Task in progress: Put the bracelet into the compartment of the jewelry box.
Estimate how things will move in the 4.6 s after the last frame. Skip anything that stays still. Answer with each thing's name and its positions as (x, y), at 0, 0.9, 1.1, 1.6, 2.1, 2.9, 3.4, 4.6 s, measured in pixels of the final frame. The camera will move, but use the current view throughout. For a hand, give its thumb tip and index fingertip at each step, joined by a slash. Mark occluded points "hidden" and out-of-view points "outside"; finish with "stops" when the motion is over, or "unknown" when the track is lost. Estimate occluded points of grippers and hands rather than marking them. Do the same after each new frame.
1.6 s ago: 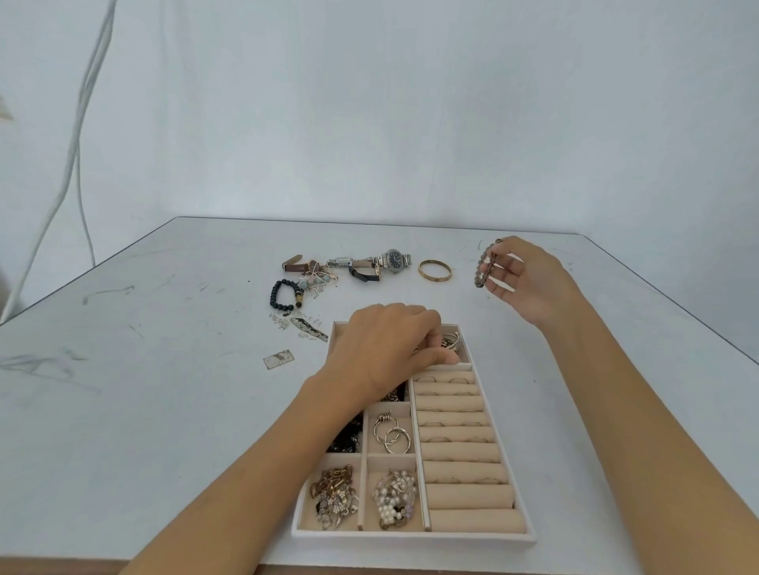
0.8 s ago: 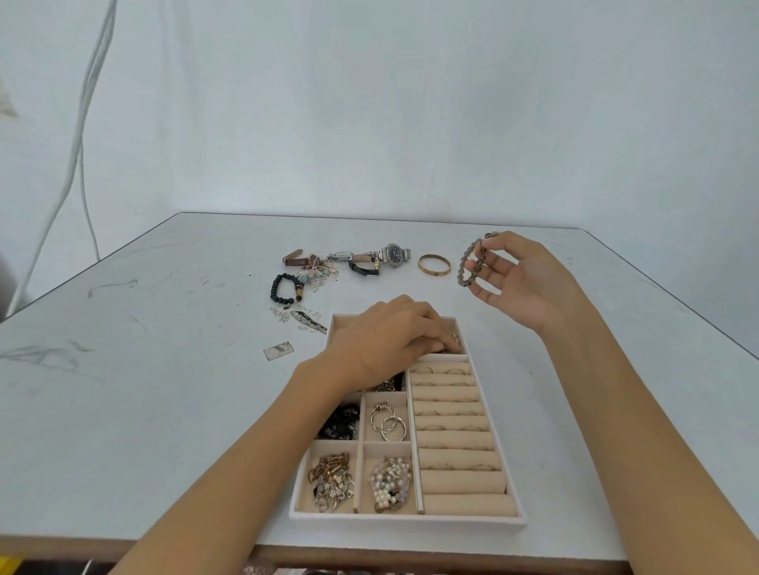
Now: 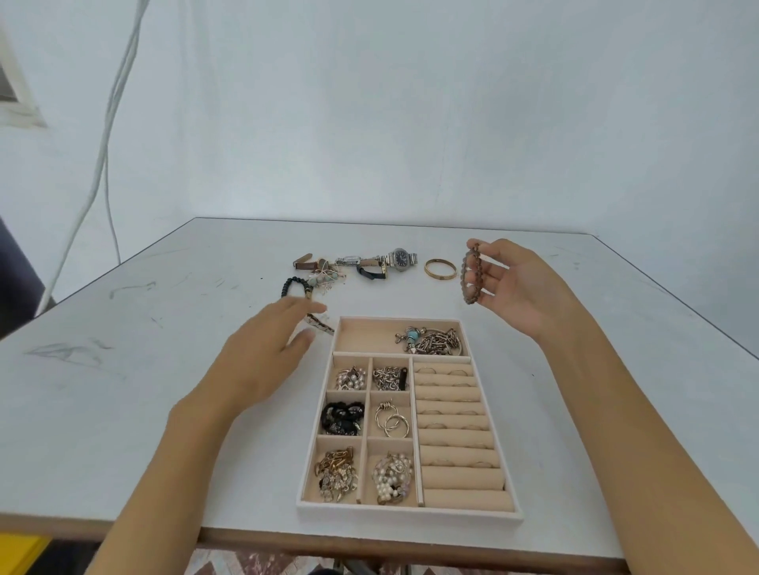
brown bead bracelet: (472, 275) (399, 375) (393, 403) (386, 407) (389, 408) (387, 424) (383, 423) (390, 416)
left hand: (312, 325)/(324, 303) (310, 362)/(310, 327) stops
right hand: (475, 252)/(468, 248) (400, 347)/(401, 344) (396, 370)/(390, 365) (402, 388)/(380, 393) (410, 375)/(370, 399) (397, 403)/(374, 413) (398, 418)/(372, 429) (401, 335)/(392, 335)

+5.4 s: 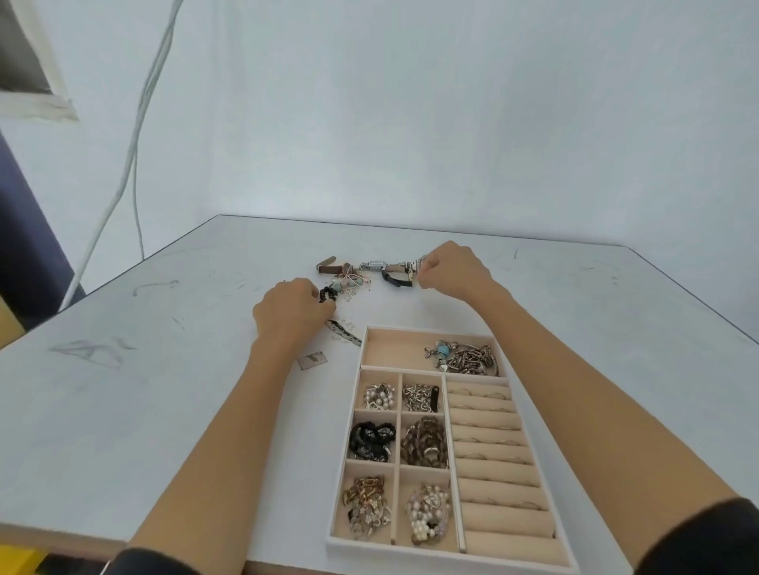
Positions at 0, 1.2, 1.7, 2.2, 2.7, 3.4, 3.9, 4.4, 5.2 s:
black bead bracelet: (325, 294) (311, 264) (323, 258) (326, 286) (336, 291) (340, 294) (343, 294) (367, 333) (415, 365)
thin silver charm bangle: (353, 281) (366, 280) (444, 286) (469, 335) (461, 351) (462, 354) (470, 356) stops
left hand: (325, 299)/(317, 299) (300, 263)/(302, 274) (316, 257)/(319, 270) (321, 284)/(322, 295) (325, 290)/(326, 300) (328, 291)/(329, 302) (331, 290)/(332, 301) (358, 325)/(373, 317) (435, 366)/(438, 354)
right hand: (431, 282)/(423, 284) (372, 273)/(381, 285) (444, 281)/(451, 270) (469, 339)/(477, 328) (461, 353)/(461, 336) (453, 358)/(448, 346) (518, 343)/(512, 314) (527, 389)/(533, 354) (525, 390)/(533, 354)

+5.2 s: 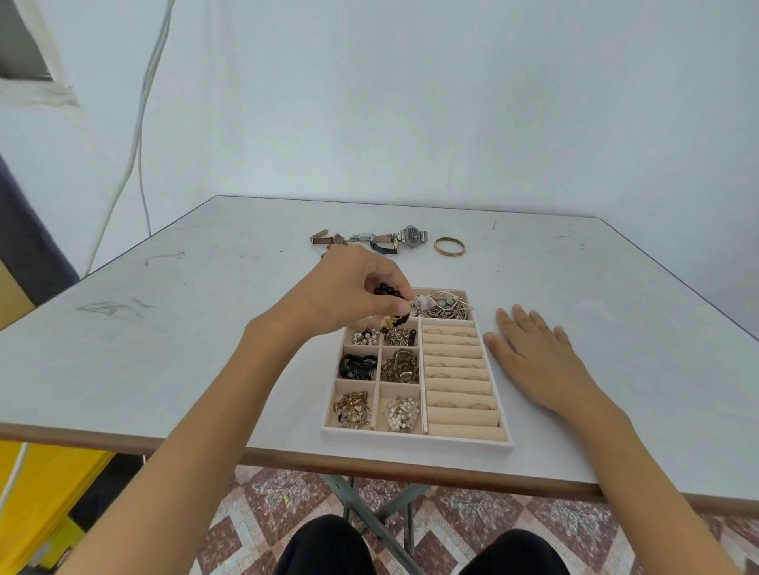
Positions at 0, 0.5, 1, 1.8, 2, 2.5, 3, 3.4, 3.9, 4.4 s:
black bead bracelet: (391, 303) (402, 319) (401, 325) (404, 334) (404, 335) (404, 334) (403, 330) (404, 334) stops
left hand: (409, 306)/(411, 297) (389, 304)/(412, 303) (378, 308)/(408, 316) (413, 328)/(420, 326) (408, 328)/(419, 326) (415, 326)/(417, 325) (411, 333)/(416, 325) stops

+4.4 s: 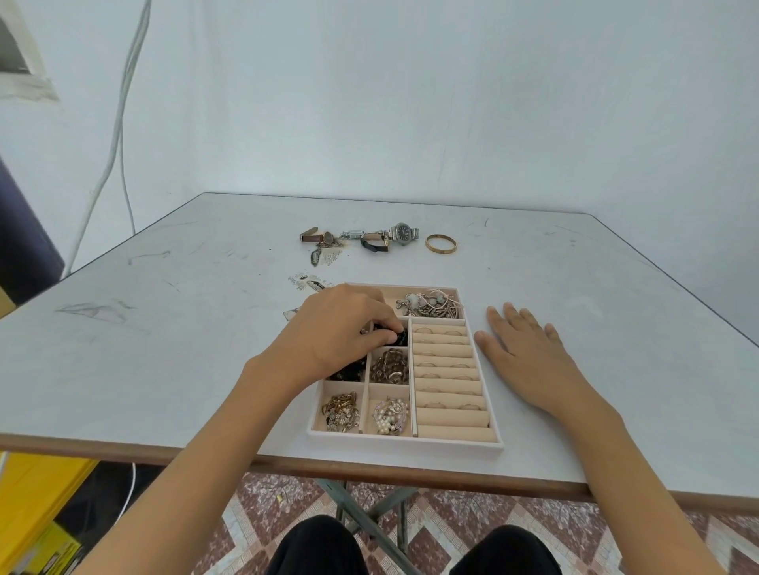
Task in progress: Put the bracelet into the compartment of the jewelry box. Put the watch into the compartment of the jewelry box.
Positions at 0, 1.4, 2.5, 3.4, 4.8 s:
brown strap watch: (319, 237) (319, 237) (317, 218) (347, 260) (349, 296)
slim silver watch: (353, 235) (353, 235) (346, 230) (392, 216) (370, 291)
left hand: (398, 328)/(406, 324) (295, 255)/(297, 253) (321, 222)/(316, 234) (354, 250)/(352, 253) (356, 279)/(354, 278)
right hand: (482, 331)/(490, 304) (424, 251)/(435, 254) (364, 227)/(362, 225) (385, 213)/(385, 207) (365, 288)/(372, 289)

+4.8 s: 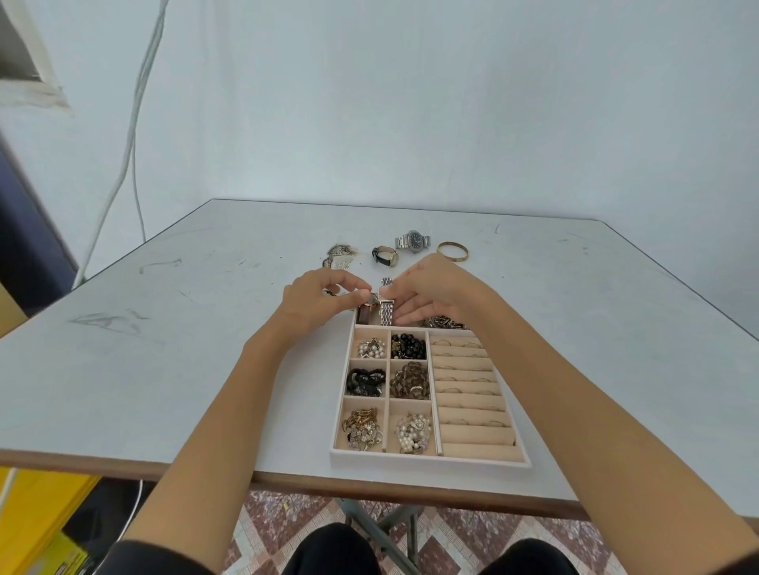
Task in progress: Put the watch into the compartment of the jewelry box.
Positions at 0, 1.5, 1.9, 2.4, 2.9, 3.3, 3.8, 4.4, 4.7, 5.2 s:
gold watch with black strap: (385, 256) (385, 256) (385, 256) (385, 256) (390, 253) (368, 261) (392, 264) (393, 307) stops
large silver watch with dark dial: (414, 241) (414, 241) (414, 241) (414, 241) (405, 240) (404, 232) (424, 214) (422, 273) (413, 286) (412, 292)
left hand: (371, 289)/(369, 289) (363, 288)/(362, 286) (337, 282)/(344, 283) (370, 255)/(352, 262) (390, 256)/(379, 252) (375, 256)/(375, 247) (392, 248)/(394, 250) (403, 287)/(399, 285) (403, 292)/(403, 285) (397, 294)/(399, 286)
right hand: (381, 299)/(387, 300) (379, 316)/(383, 303) (412, 270)/(414, 273) (446, 236)/(431, 219) (412, 242)/(391, 237) (404, 246)/(401, 232) (420, 221)/(417, 215) (415, 278)/(417, 265) (408, 286)/(413, 275) (404, 292)/(416, 278)

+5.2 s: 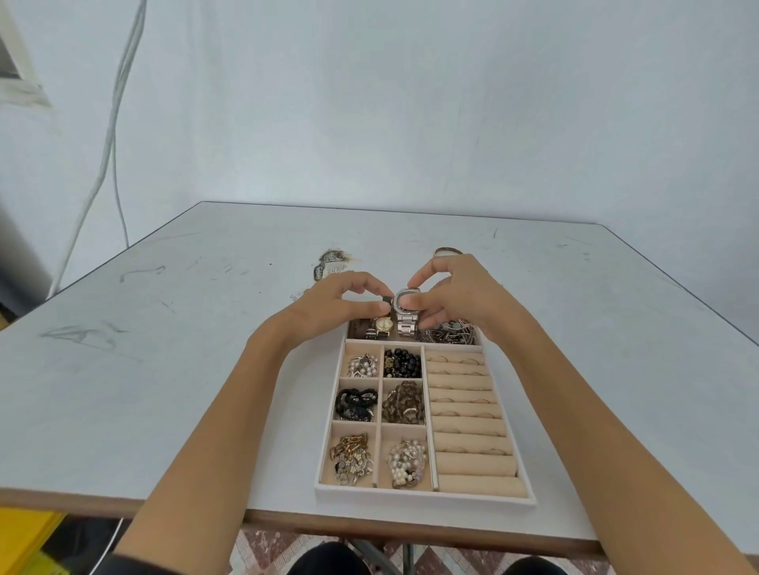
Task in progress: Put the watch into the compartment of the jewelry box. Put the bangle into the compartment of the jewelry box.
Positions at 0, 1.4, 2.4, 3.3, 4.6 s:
large silver watch with dark dial: (407, 305) (412, 302) (404, 312) (403, 319) (405, 322)
left hand: (391, 306)/(394, 296) (390, 312)/(397, 299) (325, 321)/(323, 293) (326, 320)/(324, 294) (350, 295)/(379, 291)
right hand: (398, 304)/(411, 289) (407, 302)/(419, 286) (406, 306)/(409, 299) (406, 302)/(410, 304) (463, 274)/(453, 258)

